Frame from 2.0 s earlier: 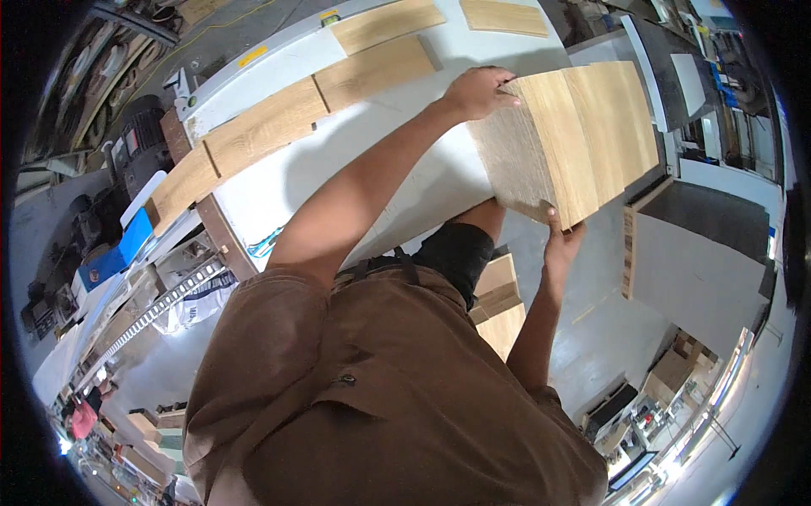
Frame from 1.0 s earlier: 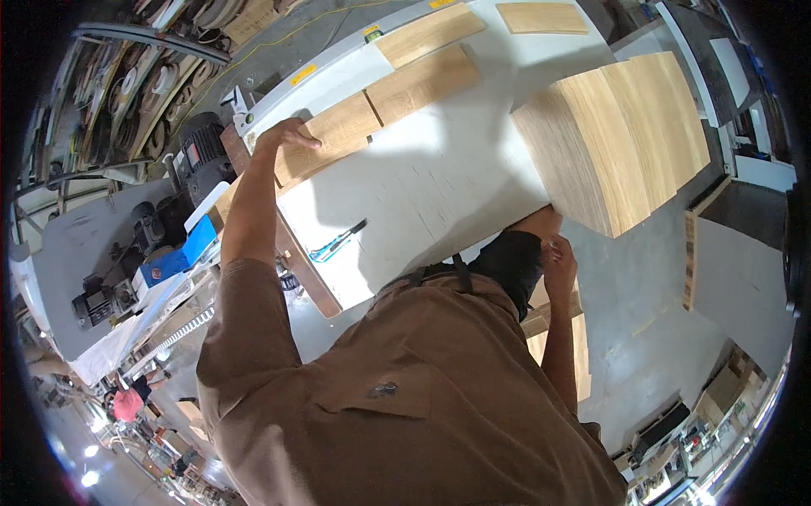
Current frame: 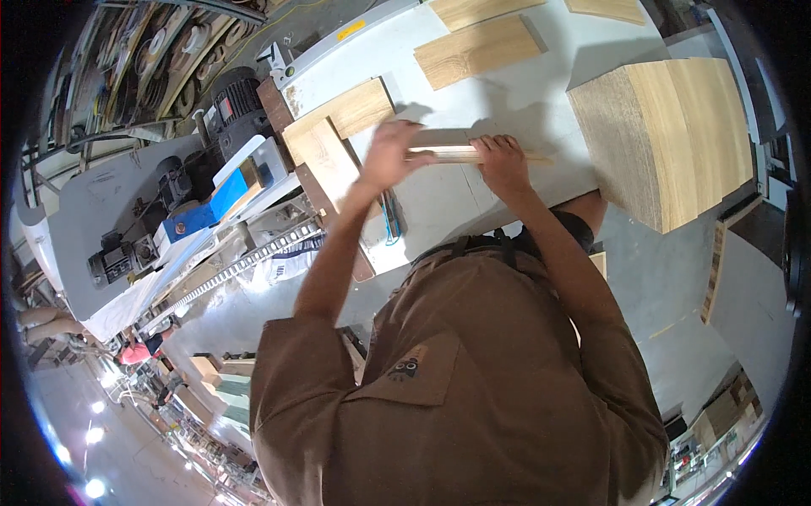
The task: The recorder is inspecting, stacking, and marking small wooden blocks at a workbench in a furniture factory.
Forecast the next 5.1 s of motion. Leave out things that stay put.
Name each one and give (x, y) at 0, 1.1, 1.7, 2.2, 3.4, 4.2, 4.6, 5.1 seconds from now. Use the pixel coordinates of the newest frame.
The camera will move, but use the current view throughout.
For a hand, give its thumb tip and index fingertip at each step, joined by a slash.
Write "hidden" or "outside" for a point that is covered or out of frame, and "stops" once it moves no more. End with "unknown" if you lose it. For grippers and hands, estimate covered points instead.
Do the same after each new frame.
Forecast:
bundle of narrow wooden boards: (463, 154) (471, 183) (473, 180) (476, 180) (485, 187) (484, 180) (485, 172) (482, 169)
narrow oak board: (329, 162) (406, 121) hidden hidden hidden hidden hidden hidden
narrow oak board: hidden (267, 166) (267, 166) (421, 117) hidden hidden hidden hidden
narrow oak board: hidden hidden hidden (276, 160) (284, 152) (432, 113) hidden hidden
left hand: (433, 162)/(424, 129) (383, 123)/(381, 113) (342, 143)/(326, 94) (397, 125)/(392, 110) (289, 180)/(264, 134) (424, 141)/(415, 91) (457, 95)/(448, 87) (439, 87)/(428, 46)
right hand: (478, 161)/(474, 140) (490, 188)/(484, 168) (489, 178)/(483, 159) (486, 180)/(478, 154) (486, 194)/(476, 167) (482, 183)/(472, 156) (480, 171)/(471, 139) (477, 172)/(467, 143)

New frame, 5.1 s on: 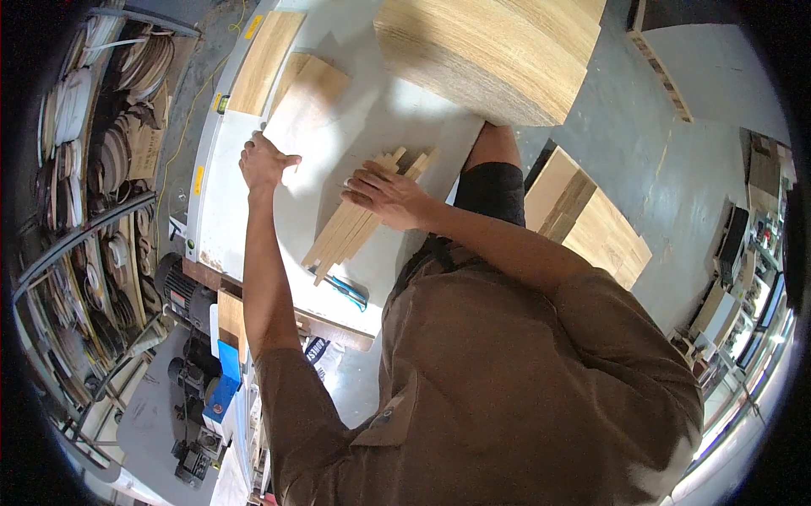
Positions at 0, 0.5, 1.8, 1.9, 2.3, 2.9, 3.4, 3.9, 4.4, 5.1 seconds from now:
narrow oak board: (291, 73) (291, 73) (335, 200) hidden hidden hidden hidden hidden hidden hidden
narrow oak board: (231, 319) (231, 319) (231, 319) (231, 319) (231, 319) (231, 319) (231, 319) (231, 319) (197, 268) (256, 90)
left hand: (294, 159)/(260, 136) (300, 200)/(301, 203) (309, 231)/(310, 225) (284, 255)/(282, 248) (335, 278)/(328, 276) (337, 253)/(341, 252) (318, 288)/(305, 297) (335, 290)/(328, 285) (168, 337)/(164, 324) (216, 127)/(208, 128)
right hand: (373, 205)/(345, 190) (371, 206)/(336, 186) (376, 215)/(334, 188) (375, 217)/(331, 190) (380, 211)/(337, 181) (375, 210)/(335, 183) (389, 196)/(341, 170) (380, 198)/(345, 173) (373, 194)/(342, 182) (367, 203)/(335, 188)

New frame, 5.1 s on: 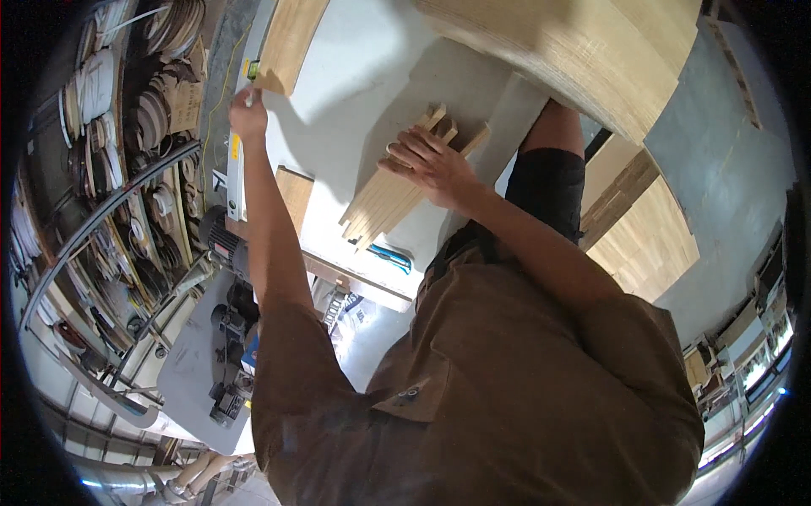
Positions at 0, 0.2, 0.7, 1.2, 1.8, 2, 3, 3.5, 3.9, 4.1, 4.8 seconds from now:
bundle of narrow wooden boards: (405, 181) (405, 185) (412, 178) (404, 173) (399, 173) (408, 164) (409, 157) (408, 160) (405, 158) (404, 160) (385, 200)
narrow oak board: (291, 205) (291, 219) (329, 160) (374, 171) hidden hidden hidden hidden hidden hidden hidden
left hand: (256, 89)/(248, 89) (284, 173)/(267, 175) (324, 156)/(324, 156) (357, 193)/(355, 187) (345, 225)/(346, 194) (344, 230)/(344, 199) (417, 199)/(366, 163) (415, 195)/(369, 154) (422, 184)/(376, 139) (418, 189)/(377, 144) (395, 199)/(381, 171)
right hand: (417, 173)/(382, 158) (422, 173)/(386, 158) (430, 170)/(388, 151) (436, 185)/(391, 136) (457, 167)/(420, 100) (472, 143)/(467, 68) (451, 95)/(441, 90) (501, 119)/(501, 90) (493, 141)/(493, 107) (480, 166)/(475, 103) (405, 214)/(338, 188)

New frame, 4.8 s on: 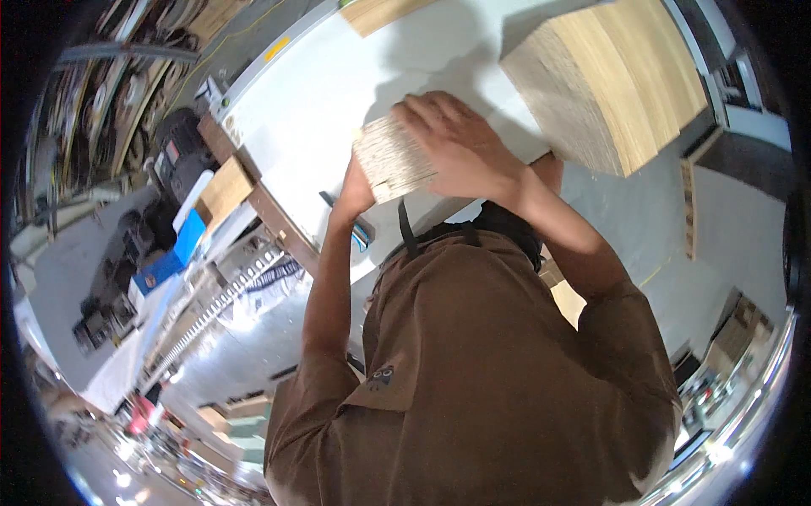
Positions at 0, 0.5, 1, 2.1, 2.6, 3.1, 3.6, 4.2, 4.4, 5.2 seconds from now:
blue utility knife: (352, 225) (352, 225) (342, 214) (350, 223) (315, 195) (329, 181) (320, 167) (330, 137) (336, 132) (310, 144)
left hand: (402, 163)/(394, 139) (412, 177)/(378, 124) (363, 224)/(330, 223) (377, 229)/(374, 189) (337, 195)/(332, 164) (355, 187)/(349, 152) (349, 170)/(344, 135) (350, 120)/(348, 115) (363, 123)/(367, 122) (313, 133)/(325, 130)
right hand: (428, 167)/(399, 107) (401, 193)/(379, 107) (407, 186)/(384, 112) (407, 183)/(383, 111) (405, 188)/(384, 115) stops

